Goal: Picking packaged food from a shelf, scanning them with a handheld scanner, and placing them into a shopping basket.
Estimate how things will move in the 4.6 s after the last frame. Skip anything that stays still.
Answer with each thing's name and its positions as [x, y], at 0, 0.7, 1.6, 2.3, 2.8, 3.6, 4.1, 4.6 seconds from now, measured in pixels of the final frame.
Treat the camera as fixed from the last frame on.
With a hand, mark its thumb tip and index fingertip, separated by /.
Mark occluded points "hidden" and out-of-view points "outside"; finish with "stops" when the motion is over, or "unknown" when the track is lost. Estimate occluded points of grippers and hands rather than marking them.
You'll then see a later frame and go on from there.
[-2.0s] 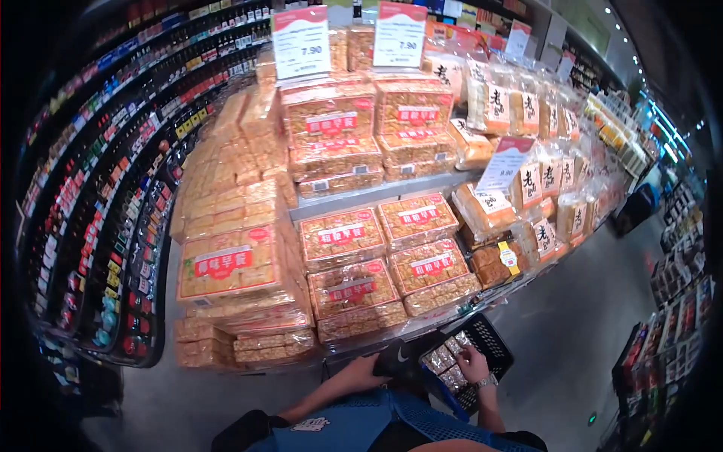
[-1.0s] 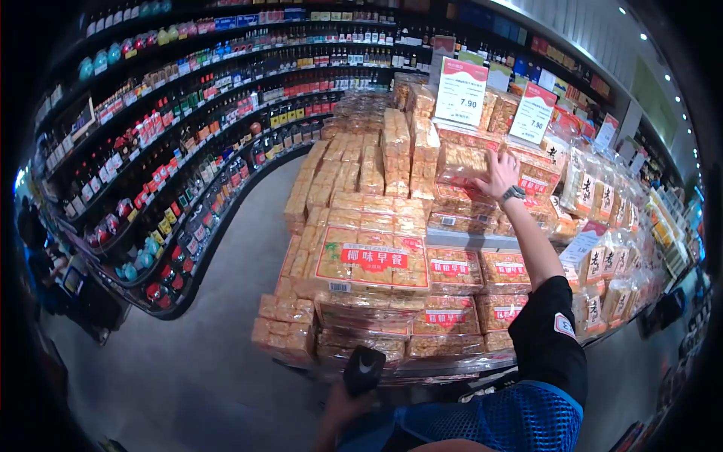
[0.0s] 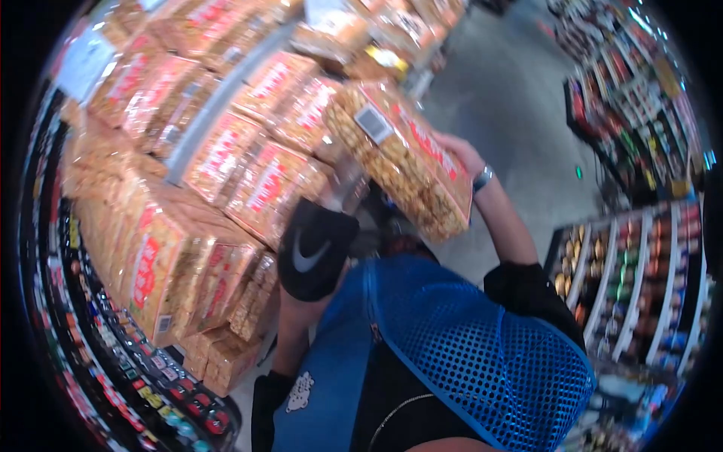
black handheld barcode scanner: [314, 249] [340, 251] [345, 291] [349, 244] [364, 233] [354, 284] [351, 267] [362, 254]
black shopping basket with blue handle: [423, 181] [423, 181] [423, 181] [421, 174] [454, 174] [429, 175] stops
red-labelled cereal snack pack: [401, 158] [469, 171] [400, 198] [398, 182] [398, 182] [404, 193] [411, 156] [417, 149]
left hand: [343, 270]/[323, 234] [348, 266]/[335, 254] [360, 299]/[350, 301] [356, 259]/[339, 246] [374, 246]/[361, 236] [369, 291]/[362, 296] [366, 274]/[360, 279] [370, 262]/[363, 270]
right hand: [436, 132]/[412, 138] [475, 167]/[484, 171] [402, 207]/[410, 206] [418, 202]/[420, 202] [449, 214]/[451, 212] [399, 206]/[411, 220] [422, 148]/[413, 156] [422, 168]/[428, 163]

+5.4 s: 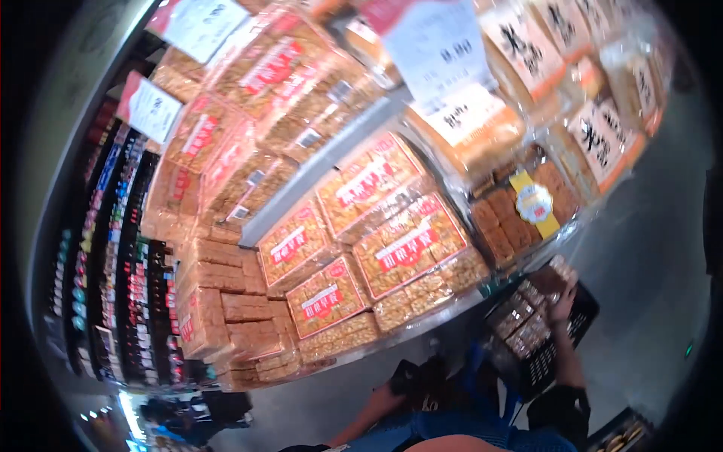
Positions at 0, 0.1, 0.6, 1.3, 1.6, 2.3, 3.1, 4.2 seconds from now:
black handheld barcode scanner: [406, 379] [414, 372] [386, 366] [322, 382] [287, 382] [355, 392] [391, 380] [412, 375]
red-labelled cereal snack pack: [311, 99] [311, 99] [311, 99] [289, 74] [287, 109] [550, 411] [564, 318] [582, 305]
left hand: [410, 394]/[404, 381] [415, 389]/[411, 374] [382, 388]/[383, 361] [332, 395]/[327, 369] [301, 403]/[298, 378] [357, 410]/[365, 394] [398, 395]/[396, 383] [413, 392]/[410, 381]
right hand: [563, 293]/[582, 276] [536, 333]/[552, 313] [417, 274]/[416, 257] [299, 77]/[271, 42] [253, 109]/[272, 69] [579, 418]/[571, 407] [559, 335]/[576, 329] [567, 323]/[583, 328]

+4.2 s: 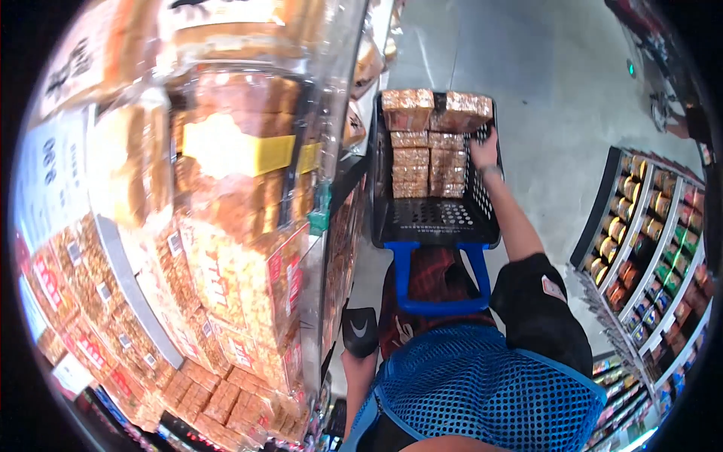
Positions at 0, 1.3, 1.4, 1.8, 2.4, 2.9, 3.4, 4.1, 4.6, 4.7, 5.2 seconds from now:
black handheld barcode scanner: [360, 331] [303, 391] [301, 393] [285, 426] [301, 384] [340, 343] [361, 335] [364, 317] [328, 346] [323, 358] [311, 385]
red-labelled cereal snack pack: hidden [117, 326] [118, 328] [133, 373] [491, 227] [453, 169] [408, 130] [417, 126] stops
left hand: [375, 343]/[365, 335] [326, 400]/[310, 389] [323, 401]/[311, 392] [304, 434]/[284, 421] [326, 392]/[313, 380] [357, 353]/[348, 342] [377, 340]/[368, 335] [383, 336]/[363, 317] [350, 362]/[330, 346] [344, 371]/[324, 356] [329, 391]/[316, 381]
right hand: [463, 139]/[486, 128] [149, 346]/[121, 349] [148, 345]/[125, 352] [114, 400]/[106, 378] [559, 241]/[557, 202] [461, 185]/[471, 156] [428, 142]/[429, 118] [431, 179]/[435, 161] [163, 345]/[143, 337] [125, 345]/[100, 335] [89, 304]/[69, 280]

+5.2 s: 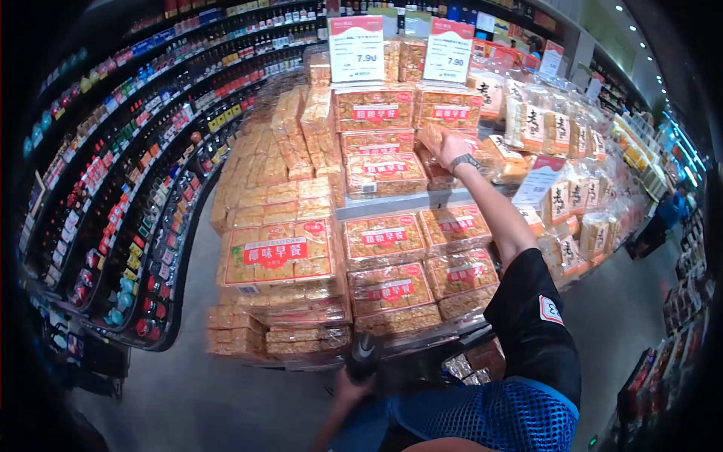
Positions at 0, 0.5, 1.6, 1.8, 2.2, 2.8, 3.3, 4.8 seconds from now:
black handheld barcode scanner: [363, 356] [413, 333] [422, 355] [417, 361] [422, 363] [417, 364] [416, 363] [437, 357]
red-labelled cereal snack pack: [444, 147] [483, 256] [485, 392] [468, 393] [456, 400] [458, 394] [464, 392] [516, 393]
left hand: [377, 373]/[367, 360] [425, 357]/[418, 324] [427, 369]/[419, 366] [424, 377]/[415, 373] [429, 378]/[421, 374] [425, 379]/[415, 369] [425, 376]/[411, 372] [436, 367]/[429, 368]
right hand: [432, 148]/[444, 134] [545, 269]/[530, 251] [499, 386]/[496, 383] [493, 389]/[498, 386] [455, 399]/[450, 402] [468, 395]/[463, 395] [476, 393]/[466, 392] [521, 371]/[517, 369]

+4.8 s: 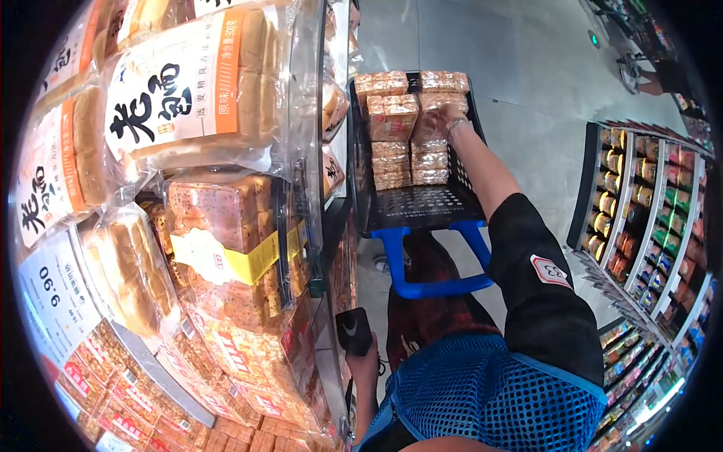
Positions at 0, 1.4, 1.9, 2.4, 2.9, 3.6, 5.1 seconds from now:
black handheld barcode scanner: [354, 331] [361, 344] [356, 355] [345, 420] [345, 431] outside outside
black shopping basket with blue handle: [417, 156] [417, 156] [390, 146] [389, 160] [395, 206] [394, 219] [394, 219]
red-labelled cereal snack pack: [438, 115] [409, 135] stops
red-labelled cereal snack pack: hidden [169, 362] [169, 362] [169, 362] [169, 362] [169, 362] outside
left hand: [367, 344]/[366, 346] [381, 352]/[366, 348] [376, 370]/[359, 361] [371, 427]/[349, 417] [365, 435]/[349, 430] outside/[348, 448] outside
right hand: [417, 121]/[410, 124] [387, 211]/[389, 202] [412, 244]/[431, 248] [420, 255]/[417, 237] [405, 310]/[428, 307] [185, 353]/[198, 335] outside

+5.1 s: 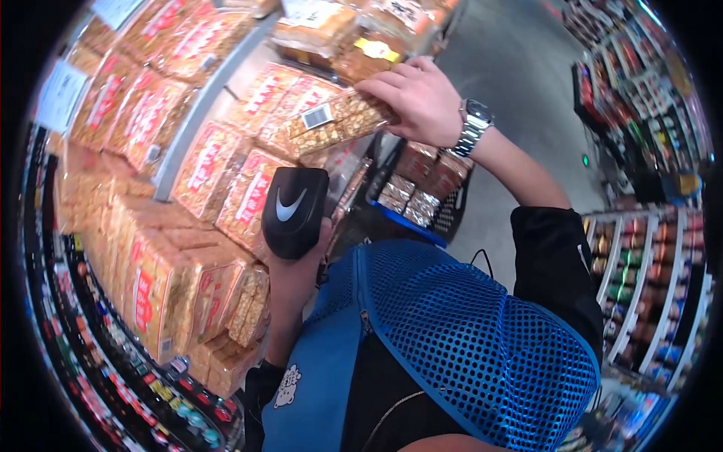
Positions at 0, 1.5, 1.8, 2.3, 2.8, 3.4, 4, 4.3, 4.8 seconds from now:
black handheld barcode scanner: [294, 210] [349, 246] [350, 253] stops
red-labelled cereal snack pack: [446, 176] [446, 176] [446, 176] [446, 176] [446, 176] [452, 179] [454, 166] [453, 157] [453, 157]
red-labelled cereal snack pack: [337, 122] [434, 173] [432, 178] [432, 172] [439, 185] [443, 178] stops
left hand: [326, 228]/[314, 210] [365, 254]/[355, 254] [366, 260]/[355, 259] [366, 256]/[357, 260] [372, 254]/[359, 254] [375, 255]/[363, 256] [374, 257]/[363, 259] [372, 257]/[362, 259] [368, 259]/[360, 260]
right hand: [393, 125]/[366, 87] [430, 170]/[429, 155] [423, 155]/[423, 146] [423, 164]/[430, 145] [446, 187]/[449, 178] [453, 171]/[457, 158] [457, 169]/[462, 159] [444, 184]/[450, 166] [444, 186]/[451, 177]

